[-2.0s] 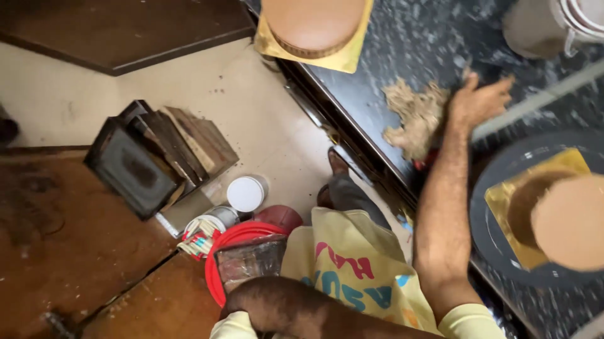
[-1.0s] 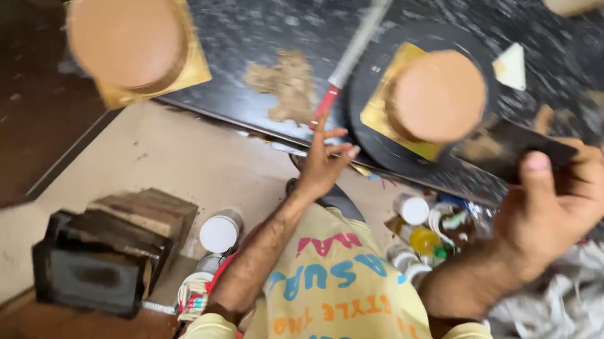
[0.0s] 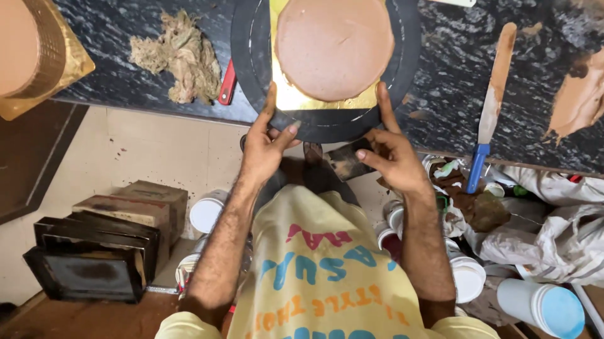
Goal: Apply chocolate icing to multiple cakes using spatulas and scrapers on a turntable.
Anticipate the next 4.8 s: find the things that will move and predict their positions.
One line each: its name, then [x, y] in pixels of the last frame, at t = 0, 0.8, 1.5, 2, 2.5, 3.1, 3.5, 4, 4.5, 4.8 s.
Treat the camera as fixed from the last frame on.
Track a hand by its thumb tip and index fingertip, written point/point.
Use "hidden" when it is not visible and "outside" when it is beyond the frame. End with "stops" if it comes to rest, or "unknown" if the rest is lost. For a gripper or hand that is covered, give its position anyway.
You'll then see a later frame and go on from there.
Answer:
black rectangular scraper: [351, 159] [436, 125] [395, 101] [398, 97] [393, 98] [394, 98] [392, 101] [388, 107] [386, 107] [379, 112]
dark round cake turntable: [326, 52] [326, 38] [326, 57] [325, 63] [328, 65] [327, 65] [334, 66] [333, 62] [344, 66] [338, 59]
chocolate cake on gold board: [333, 47] [334, 28] [324, 53] [328, 58] [324, 62] [329, 61] [328, 60] [331, 61] [337, 59] [334, 56]
left hand: [296, 130]/[272, 87] [319, 154]/[288, 119] [313, 189]/[305, 150] [294, 175]/[274, 128] [275, 162]/[252, 114] [298, 182]/[283, 135] [275, 165]/[257, 120] [273, 158]/[253, 110] [278, 154]/[265, 108] [321, 208]/[337, 160]
right hand: [361, 153]/[365, 151] [442, 136]/[457, 127] [400, 130]/[395, 107] [399, 123]/[399, 102] [397, 130]/[396, 104] [395, 130]/[398, 104] [395, 131]/[400, 108] [395, 135]/[403, 113] [399, 136]/[403, 116] [394, 137]/[400, 117]

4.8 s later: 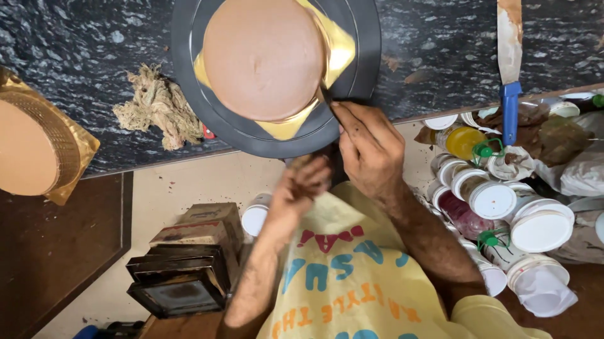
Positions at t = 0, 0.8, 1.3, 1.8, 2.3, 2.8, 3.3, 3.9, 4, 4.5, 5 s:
black rectangular scraper: [327, 99] [467, 90] [506, 10] outside stops
dark round cake turntable: [276, 57] [308, 36] [305, 38] [291, 71] [277, 79] [269, 80] [268, 75] [268, 71] [271, 71] [273, 60] [267, 38]
chocolate cake on gold board: [264, 58] [304, 24] [298, 34] [281, 76] [263, 80] [245, 87] [249, 86] [247, 79] [250, 79] [260, 61] [259, 34]
white triangular icing comb: outside outside outside outside [348, 56] [323, 93] [324, 98] [329, 95] [330, 95] [354, 118] [393, 80]
left hand: [314, 209]/[316, 156] [264, 106]/[271, 103] [263, 108]/[263, 101] [268, 142]/[249, 130] [199, 81]/[196, 68] [284, 165]/[277, 152] [317, 205]/[296, 158] [310, 209]/[307, 165] [278, 188]/[253, 150] [284, 183]/[270, 147] [245, 131]/[244, 120]
right hand: [346, 123]/[339, 103] [459, 77]/[461, 62] [478, 33]/[472, 34] outside [382, 80]/[382, 64] [358, 121]/[360, 101] [361, 129]/[362, 110] [364, 129]/[367, 109] [365, 129]/[366, 110] [396, 133]/[396, 120] [404, 116]/[399, 98]

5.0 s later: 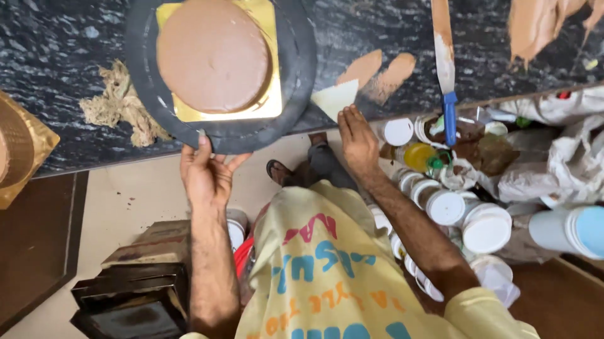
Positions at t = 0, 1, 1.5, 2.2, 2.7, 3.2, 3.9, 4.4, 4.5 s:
black rectangular scraper: outside outside outside outside outside outside [211, 80] [149, 109] [149, 110]
dark round cake turntable: [221, 60] [204, 73] [201, 60] [189, 75] [201, 85] [223, 95] [227, 102] [215, 95] [216, 96]
chocolate cake on gold board: [213, 57] [194, 80] [192, 56] [180, 71] [193, 91] [228, 104] [222, 99] stops
white triangular icing comb: [337, 98] hidden hidden hidden outside outside hidden hidden hidden
blue-handled icing spatula: [444, 62] [485, 42] [338, 103] [344, 136] [460, 10] [350, 76] stops
left hand: [202, 141]/[201, 132] [195, 149]/[195, 137] [187, 134]/[189, 126] [170, 146]/[172, 138] [188, 156]/[186, 148] [216, 174]/[214, 166] [153, 140]/[169, 135] [229, 183]/[228, 182] [241, 188]/[237, 184]
right hand: [346, 128]/[340, 112] [471, 116]/[486, 91] [368, 146]/[371, 131] [382, 164]/[381, 141] [422, 72]/[421, 54] unknown

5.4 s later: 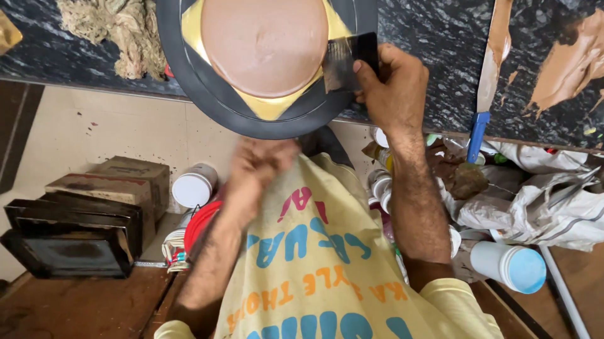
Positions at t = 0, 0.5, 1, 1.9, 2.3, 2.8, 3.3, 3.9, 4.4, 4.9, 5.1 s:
black rectangular scraper: [351, 62] [448, 54] [426, 76] [367, 78] [364, 79] [370, 70] [365, 80] [360, 78] [371, 66] [363, 81] [366, 72]
dark round cake turntable: [267, 38] [269, 34] [267, 46] [263, 49] [261, 50] [259, 46] [262, 47] [259, 48] [259, 47] stops
chocolate cake on gold board: [264, 40] [265, 25] [246, 45] [238, 51] [239, 54] [240, 52] [243, 52] [239, 51] [238, 48] [244, 42] [241, 41]
left hand: [268, 170]/[263, 139] [243, 142]/[238, 117] [207, 130]/[199, 99] [221, 148]/[207, 113] [228, 158]/[217, 120] [236, 162]/[224, 128] [239, 165]/[225, 127] [238, 164]/[224, 126] [234, 165]/[220, 125] [238, 165]/[223, 126] [239, 165]/[223, 125]
right hand: [360, 61]/[362, 63] [442, 66]/[449, 81] [413, 99]/[418, 99] [361, 101]/[371, 90] [362, 103]/[368, 92] [367, 101]/[377, 90] [366, 103]/[370, 94] [365, 103]/[367, 102] [368, 99]/[377, 87] [369, 98]/[371, 102] [365, 99]/[372, 95]

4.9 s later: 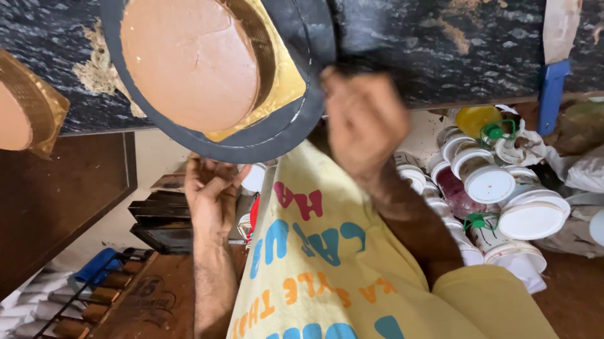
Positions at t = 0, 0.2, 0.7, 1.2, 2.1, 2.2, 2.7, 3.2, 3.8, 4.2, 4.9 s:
black rectangular scraper: [316, 68] [319, 56] [295, 78] [280, 80] [273, 80] [304, 55] [285, 69] [421, 0] outside stops
dark round cake turntable: [218, 54] [218, 53] [220, 53] [224, 54] [224, 55] [219, 53] [216, 47] [196, 62] [193, 19] stops
chocolate cake on gold board: [194, 59] [192, 59] [191, 57] [194, 62] [192, 64] [187, 64] [184, 58] [161, 75] [157, 27] stops
frayed beige rag: [100, 72] [100, 72] [100, 72] [100, 72] [100, 72] [100, 72] [100, 72] [100, 72] [92, 44] outside [242, 169]
left hand: [229, 178]/[208, 143] [231, 178]/[209, 142] [232, 176]/[210, 138] [237, 177]/[216, 142] [239, 178]/[217, 143] [238, 178]/[215, 141] [235, 174]/[210, 135] [236, 178]/[214, 140] [119, 26]/[95, 10] outside [252, 172]/[237, 142]
right hand: [326, 88]/[330, 92] [323, 89]/[328, 83] [318, 88]/[320, 83] [317, 91]/[319, 79] [312, 91]/[313, 80] [312, 88]/[313, 76] [318, 88]/[314, 82] [425, 34]/[421, 10] outside [424, 162]/[425, 143] [245, 153]/[242, 151]

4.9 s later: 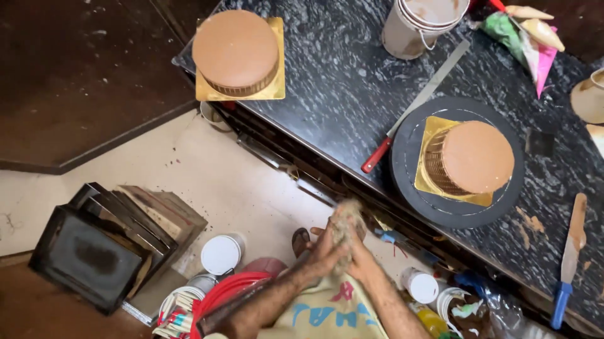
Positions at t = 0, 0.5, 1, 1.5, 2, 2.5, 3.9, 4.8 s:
blue-handled icing spatula: [570, 260] [570, 260] [570, 260] [570, 260] [570, 260] [570, 260] outside [584, 276]
frayed beige rag: [345, 231] [331, 209] [332, 217] [338, 214] [338, 201] [303, 180] [363, 140] [349, 110]
left hand: [345, 238]/[341, 211] [332, 209]/[329, 199] [327, 210]/[334, 207] [338, 216]/[343, 200] [345, 207]/[337, 197] [283, 155]/[301, 160] [363, 108]/[367, 105] [364, 121]/[353, 116]
right hand: [345, 221]/[329, 218] [335, 208]/[340, 198] [332, 209]/[333, 197] [354, 217]/[335, 212] [330, 203]/[328, 199] [376, 247]/[377, 226] [584, 331]/[595, 316] [549, 293]/[552, 290]

